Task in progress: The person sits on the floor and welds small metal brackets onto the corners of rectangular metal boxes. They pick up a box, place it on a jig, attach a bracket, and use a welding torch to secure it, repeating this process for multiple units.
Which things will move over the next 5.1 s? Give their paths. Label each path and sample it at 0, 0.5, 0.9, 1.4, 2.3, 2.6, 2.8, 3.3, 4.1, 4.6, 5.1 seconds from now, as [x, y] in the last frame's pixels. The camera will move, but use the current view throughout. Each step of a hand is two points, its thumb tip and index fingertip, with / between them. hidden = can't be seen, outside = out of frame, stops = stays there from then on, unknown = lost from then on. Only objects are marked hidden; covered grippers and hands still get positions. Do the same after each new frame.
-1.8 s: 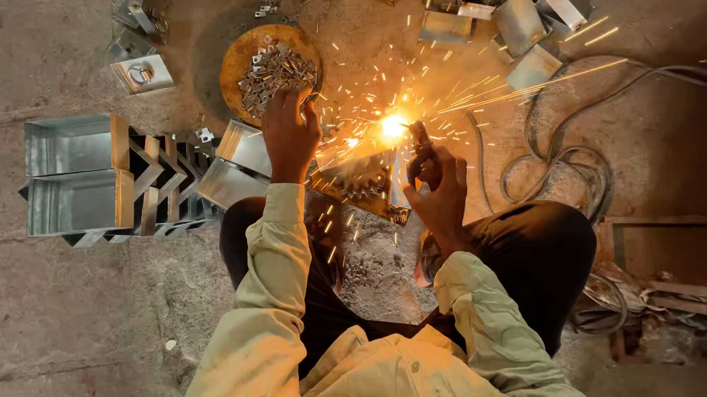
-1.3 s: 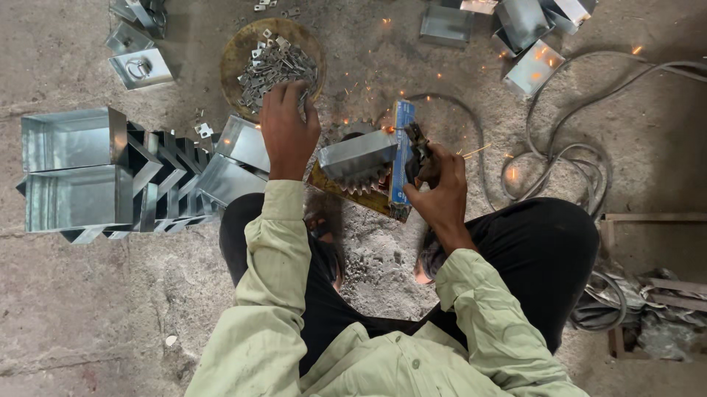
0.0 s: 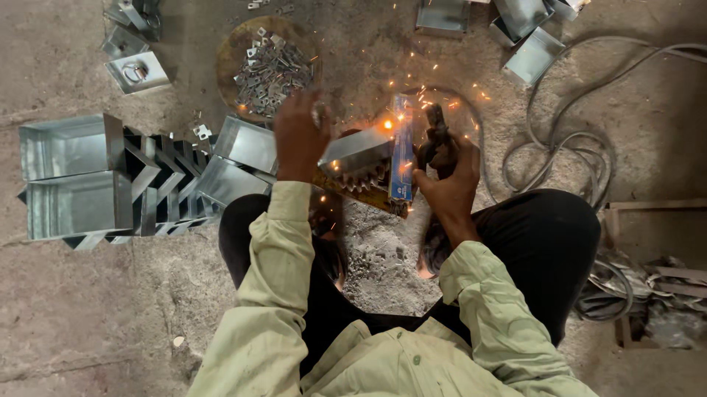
welding electrode holder: [439, 143] [445, 146] [427, 149] [420, 147] [417, 147] [416, 147] [415, 148] [416, 148] [439, 149] [448, 152] [435, 150]
rectangular galvanized metal box: [356, 152] [365, 116] [344, 125] [348, 125] [348, 125] [348, 126] [348, 127] [346, 125] [345, 133] hidden hidden
rectangular galvanized metal box: [231, 183] [231, 183] [231, 183] [231, 183] [231, 183] [231, 183] [231, 183] [231, 183] [231, 183] [240, 185] [246, 186]
left hand: [326, 109]/[319, 93] [365, 139]/[351, 122] [342, 126]/[338, 126] [344, 127]/[352, 132] [346, 126]/[354, 134] [345, 128]/[354, 136] [345, 128]/[353, 135] [345, 128]/[355, 138] [334, 123]/[335, 126] [337, 84]/[339, 54] [264, 203]/[260, 200]
right hand: [418, 170]/[449, 133] [421, 172]/[456, 132] [413, 177]/[440, 135] [404, 176]/[428, 133] [404, 173]/[424, 133] [403, 176]/[422, 134] [403, 176]/[422, 135] [403, 176]/[423, 133] [418, 171]/[453, 136] [424, 177]/[459, 141] [414, 173]/[445, 136]

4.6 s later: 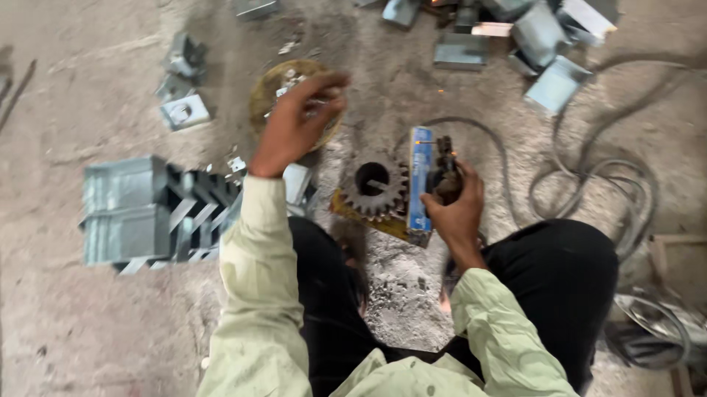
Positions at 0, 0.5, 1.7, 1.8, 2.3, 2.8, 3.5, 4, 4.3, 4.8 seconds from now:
welding electrode holder: [446, 172] [434, 170] [446, 161] [443, 161] [432, 163] [423, 162] [425, 165] [422, 166] [420, 167] [433, 161]
rectangular galvanized metal box: [255, 205] [260, 204] [361, 155] [366, 155] [365, 150] [365, 151] [358, 154] stops
left hand: [334, 111]/[336, 84] [277, 220]/[274, 217] [354, 168]/[356, 139] [359, 168]/[365, 142] [366, 155]/[369, 130] [369, 158]/[365, 114] [314, 101]/[304, 87] [314, 105]/[305, 88] [315, 104]/[304, 87] [332, 110]/[325, 93]
right hand: [423, 196]/[457, 161] [415, 192]/[443, 157] [424, 183]/[460, 150] [420, 184]/[455, 149] [413, 188]/[442, 150] [407, 189]/[432, 148] [408, 190]/[433, 152] [408, 192]/[429, 154] [406, 192]/[430, 154] [412, 185]/[444, 148]

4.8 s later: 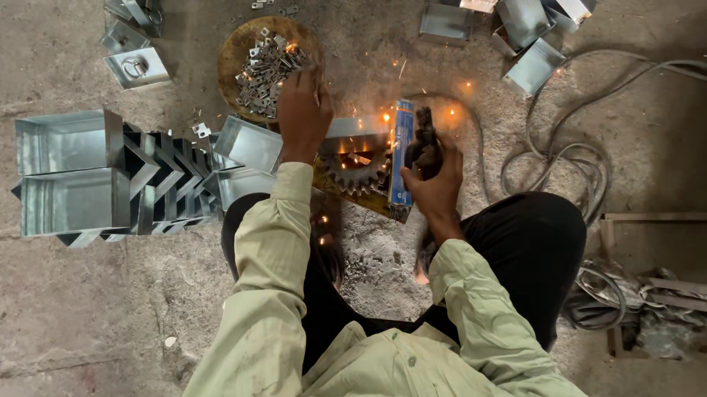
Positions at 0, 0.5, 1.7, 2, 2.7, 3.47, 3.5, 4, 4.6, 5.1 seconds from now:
welding electrode holder: [425, 146] [427, 147] [416, 156] [413, 155] [412, 155] [424, 149] [421, 151] [417, 152] [428, 155] [433, 149]
rectangular galvanized metal box: [351, 135] [358, 104] [351, 122] [350, 121] [348, 121] [349, 121] [349, 122] [350, 118] [354, 120] [357, 123]
left hand: [322, 86]/[315, 67] [356, 120]/[345, 99] [343, 123]/[349, 123] [342, 123]/[349, 125] [336, 123]/[344, 127] [340, 123]/[343, 128] [340, 123]/[343, 129] [328, 123]/[336, 124] [323, 124]/[334, 125] [354, 120]/[356, 121]
right hand: [403, 169]/[438, 132] [404, 170]/[439, 134] [403, 178]/[426, 141] [404, 178]/[424, 142] [401, 176]/[422, 140] [409, 172]/[437, 138] [407, 175]/[433, 139] [404, 176]/[426, 136] [410, 172]/[432, 136] [412, 172]/[443, 136]

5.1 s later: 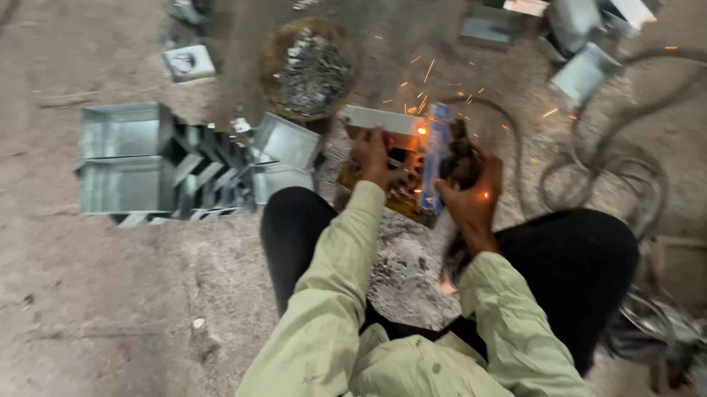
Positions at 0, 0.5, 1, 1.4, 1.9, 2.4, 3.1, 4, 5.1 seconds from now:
welding electrode holder: [460, 157] [459, 154] [456, 160] [454, 163] [449, 155] [449, 155] [462, 150] [437, 158] [437, 158]
rectangular galvanized metal box: [382, 127] [368, 128] [394, 150] [397, 150] [389, 145] [389, 145] [395, 143] [370, 130] [369, 127]
left hand: [379, 124]/[381, 125] [379, 152]/[383, 142] [388, 138]/[398, 127] [377, 140]/[383, 130] [359, 116]/[368, 109] [357, 117]/[365, 109] [392, 139]/[384, 105] [371, 126]/[368, 131] [355, 130]/[364, 132]
right hand: [437, 179]/[471, 144] [439, 178]/[474, 142] [437, 182]/[472, 144] [438, 183]/[467, 149] [433, 177]/[461, 139] [433, 176]/[459, 141] [436, 171]/[474, 138] [422, 182]/[447, 145] [422, 182]/[445, 145]

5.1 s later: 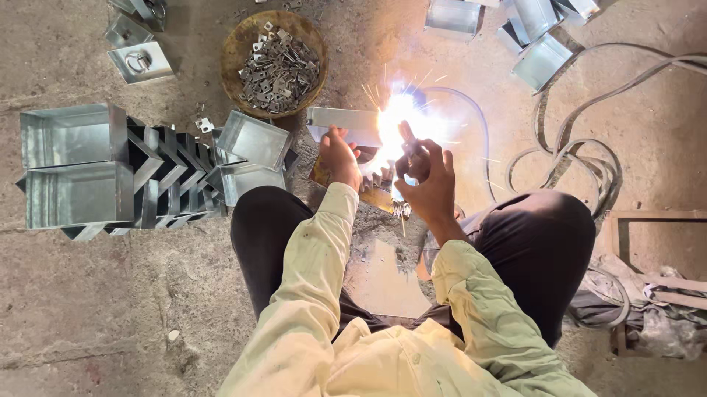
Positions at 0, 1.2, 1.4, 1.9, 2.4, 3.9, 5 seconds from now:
welding electrode holder: [413, 154] [426, 157] [427, 159] [425, 157] [428, 155] [419, 153] [415, 155]
rectangular galvanized metal box: [345, 125] outside outside outside outside stops
rectangular galvanized metal box: [254, 140] [254, 140] [254, 140] [254, 140] [252, 155] [364, 142] [352, 142]
left hand: [331, 128]/[340, 129] [355, 51]/[354, 24] [290, 46]/[284, 19] [266, 207]/[268, 207] [263, 176]/[262, 168] [362, 151]/[365, 108] [292, 75]/[288, 55]
right hand: [400, 179]/[421, 142] [410, 178]/[440, 143] [410, 182]/[439, 145] [409, 180]/[436, 145] [411, 179]/[440, 141] [400, 177]/[429, 137] [401, 178]/[424, 140]

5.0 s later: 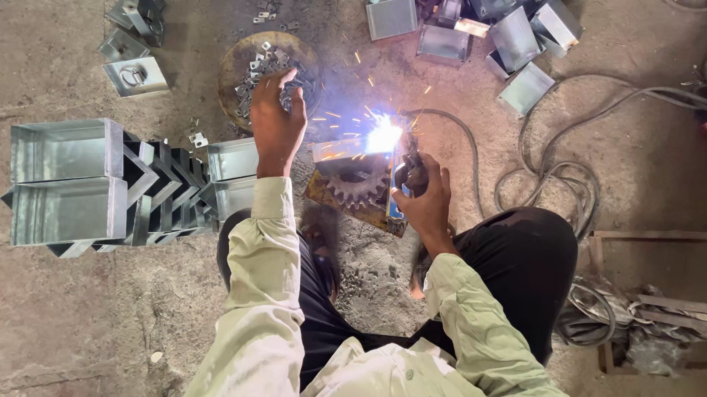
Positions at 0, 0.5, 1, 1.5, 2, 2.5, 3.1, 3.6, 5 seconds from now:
rectangular galvanized metal box: [351, 153] [351, 153] [358, 153] [345, 134] [343, 144] stops
left hand: [295, 90]/[291, 71] [272, 83]/[257, 61] [360, 164]/[354, 132] [339, 132]/[338, 127] [339, 140]/[343, 143] [340, 142]/[346, 144] [341, 139]/[343, 144] [339, 140]/[338, 146] [339, 141]/[336, 148]

